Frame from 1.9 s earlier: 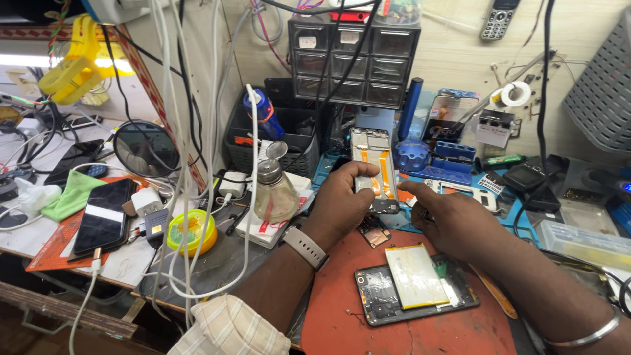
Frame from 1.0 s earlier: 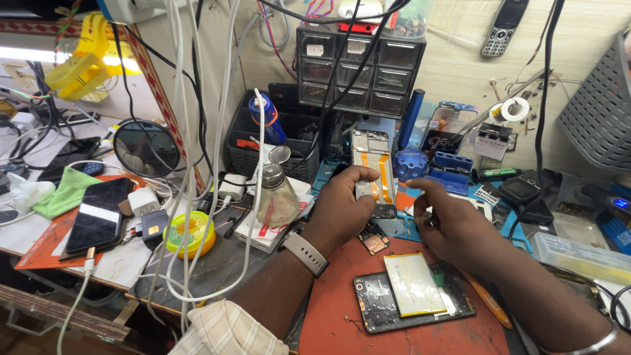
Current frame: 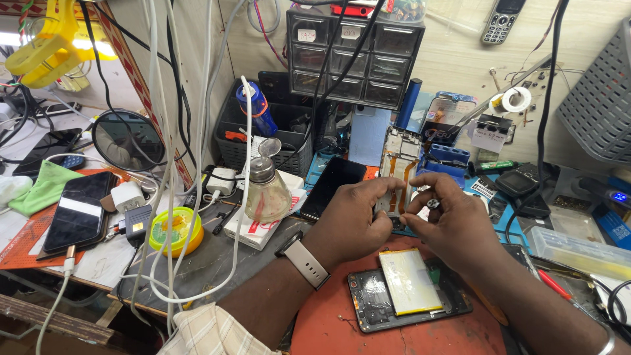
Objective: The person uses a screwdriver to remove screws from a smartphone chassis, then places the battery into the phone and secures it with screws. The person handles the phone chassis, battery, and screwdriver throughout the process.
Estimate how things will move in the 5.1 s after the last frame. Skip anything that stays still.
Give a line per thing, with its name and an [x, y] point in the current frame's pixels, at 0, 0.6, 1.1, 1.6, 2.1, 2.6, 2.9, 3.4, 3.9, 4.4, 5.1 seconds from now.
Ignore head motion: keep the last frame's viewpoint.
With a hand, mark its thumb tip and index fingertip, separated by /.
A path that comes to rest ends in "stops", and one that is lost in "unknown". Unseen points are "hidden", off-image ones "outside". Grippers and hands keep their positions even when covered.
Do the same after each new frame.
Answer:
phone chassis with orange flex cables: [398, 173] [375, 177] [376, 179] [377, 178] [377, 175] [379, 175] [383, 176] [379, 176] [381, 178] [363, 161] [371, 163]
metal precision screwdriver: [432, 203] [452, 187] [437, 200] [435, 201] [431, 205] [427, 207] [424, 212] [426, 202] [424, 205] [379, 277] [354, 291]
left hand: [379, 215]/[398, 186] [370, 200]/[379, 177] [370, 202]/[381, 178] [380, 205]/[381, 183] [378, 212]/[378, 181] [379, 213]/[380, 183] [380, 213]/[382, 183] [380, 210]/[382, 179] [386, 216]/[387, 182] [365, 195]/[365, 165] [368, 200]/[371, 172]
right hand: [404, 219]/[415, 187] [443, 192]/[465, 166] [430, 208]/[442, 188] [429, 208]/[443, 188] [425, 213]/[439, 192] [423, 216]/[436, 194] [408, 223]/[430, 197] [421, 208]/[435, 191] [412, 210]/[422, 180] [379, 300]/[381, 288] [365, 306]/[372, 302]

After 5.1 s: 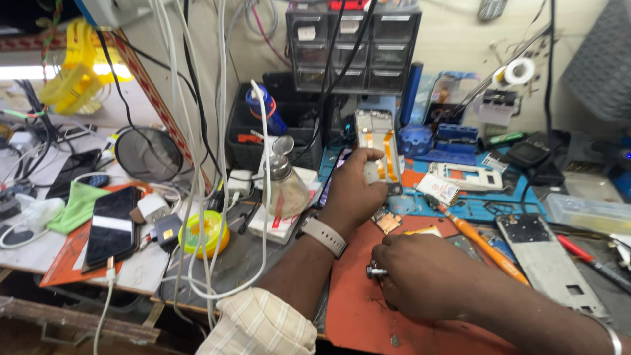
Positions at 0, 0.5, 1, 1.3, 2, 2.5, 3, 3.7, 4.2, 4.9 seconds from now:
phone chassis with orange flex cables: [378, 150] [374, 156] [373, 152] [376, 151] [376, 153] [397, 151] [382, 150] [380, 165] [363, 161] [354, 160]
metal precision screwdriver: [376, 271] [391, 265] [384, 274] [399, 256] [407, 252] [468, 169] [472, 166] [475, 171] [466, 171] [434, 195]
left hand: [379, 186]/[379, 158] [374, 189]/[374, 162] [375, 183]/[375, 154] [375, 182]/[377, 153] [375, 182]/[379, 151] [397, 189]/[386, 141] [402, 192]/[403, 162] [413, 205]/[426, 183] [383, 178]/[389, 149] [375, 165]/[387, 147]
right hand: [388, 284]/[393, 280] [393, 281]/[397, 271] [397, 285]/[393, 275] [405, 267]/[410, 259] [400, 268]/[404, 258] [438, 176]/[436, 175] [441, 174]/[436, 171] [440, 180]/[434, 171] [432, 173]/[429, 170] [404, 213]/[403, 205]

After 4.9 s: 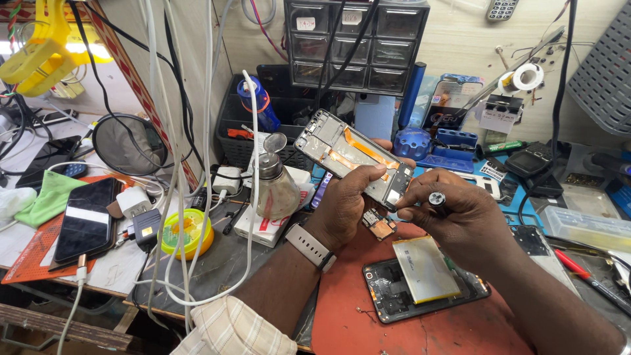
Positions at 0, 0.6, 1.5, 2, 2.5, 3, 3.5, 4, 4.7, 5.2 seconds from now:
metal precision screwdriver: [437, 201] [424, 205] [419, 212] [416, 212] [422, 220] [456, 176] [446, 186] [447, 187] [446, 188] [430, 194]
left hand: [377, 165]/[389, 147] [368, 165]/[379, 148] [370, 166]/[382, 152] [366, 164]/[381, 158] [367, 166]/[384, 158] [371, 174]/[384, 159] [372, 174]/[385, 157] [372, 174]/[383, 159] [371, 174]/[384, 158] [368, 175]/[377, 161]
right hand: [403, 218]/[404, 210] [394, 217]/[393, 203] [398, 215]/[394, 203] [395, 216]/[392, 200] [397, 215]/[397, 204] [440, 186]/[468, 150] [427, 198]/[453, 164] [426, 199]/[454, 165] [425, 201]/[454, 169] [424, 203]/[445, 180]

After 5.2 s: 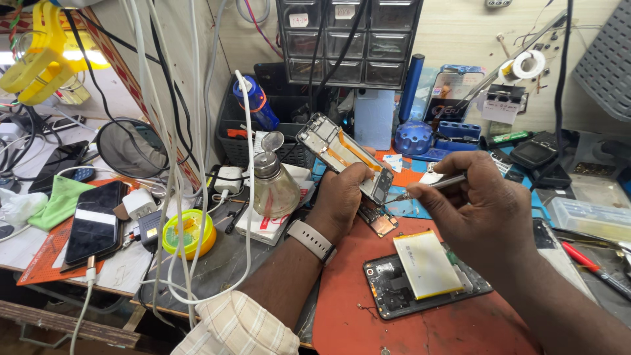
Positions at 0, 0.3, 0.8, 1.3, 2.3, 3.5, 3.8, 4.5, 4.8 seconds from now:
phone chassis with orange flex cables: [345, 158] [343, 158] [342, 156] [338, 155] [337, 150] [367, 157] [362, 159] [367, 159] [367, 161]
metal precision screwdriver: [429, 187] [428, 187] [424, 191] [417, 190] [386, 257] [451, 173] [441, 179] [461, 183] [461, 182]
left hand: [367, 171]/[376, 156] [363, 168]/[371, 152] [360, 167]/[373, 151] [357, 166]/[368, 152] [355, 160]/[366, 143] [377, 168]/[403, 143] [376, 170]/[400, 144] [383, 175]/[404, 150] [383, 178]/[404, 152]
right hand: [422, 197]/[444, 173] [421, 196]/[436, 172] [413, 195]/[430, 176] [408, 198]/[420, 164] [388, 273]/[388, 260] [435, 184]/[426, 184] [427, 186]/[429, 182] [423, 186]/[419, 186] [423, 190]/[423, 191]

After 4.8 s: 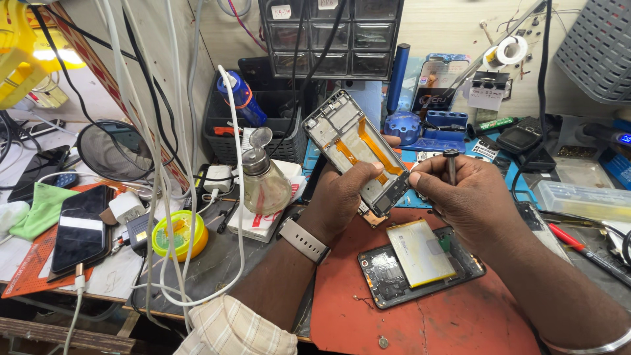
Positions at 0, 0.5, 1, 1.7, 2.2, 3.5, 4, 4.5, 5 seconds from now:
phone chassis with orange flex cables: [357, 152] [354, 151] [341, 151] [345, 152] [345, 153] [348, 152] [343, 151] [341, 150] [342, 144]
metal precision screwdriver: [452, 170] [450, 173] [483, 153] [456, 169] [454, 172] [443, 174] [441, 170] [436, 170] [435, 192]
left hand: [374, 169]/[394, 141] [368, 163]/[390, 139] [350, 146]/[376, 142] [335, 129]/[380, 147] [336, 130]/[381, 148] [339, 129]/[380, 148] [332, 129]/[376, 147] [331, 128]/[375, 148] [356, 134]/[371, 143]
right hand: [414, 179]/[414, 180] [420, 178]/[415, 175] [482, 137]/[473, 149] [445, 170]/[468, 152] [441, 172]/[463, 157] [434, 180]/[450, 157] [429, 175]/[444, 159] [427, 178]/[436, 163] [404, 200]/[421, 187]

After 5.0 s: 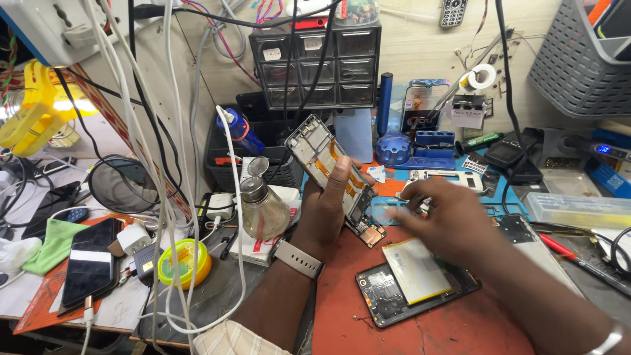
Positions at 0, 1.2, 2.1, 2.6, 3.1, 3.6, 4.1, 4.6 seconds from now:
phone chassis with orange flex cables: [330, 170] [376, 208] [390, 247] [390, 247] [389, 244] [388, 243] [374, 238] [389, 227]
metal precision screwdriver: [422, 208] [462, 192] [437, 188] [435, 184] [446, 185] [439, 185] [436, 186] [445, 183]
phone motherboard with white label: hidden [431, 177] [423, 215] [421, 213] [421, 210] [417, 209] [401, 199] [398, 186]
left hand: [341, 160]/[357, 167] [377, 208]/[384, 184] [387, 236]/[404, 232] [389, 228]/[399, 233] [389, 221]/[404, 223] [390, 222]/[405, 224] [379, 192]/[386, 208] [387, 212]/[396, 190]
right hand: [393, 218]/[409, 204] [441, 179]/[443, 156] [415, 201]/[414, 193] [411, 199]/[412, 195] [412, 198]/[410, 189] [404, 194]/[413, 187] [412, 191]/[407, 200] [416, 188]/[414, 193]

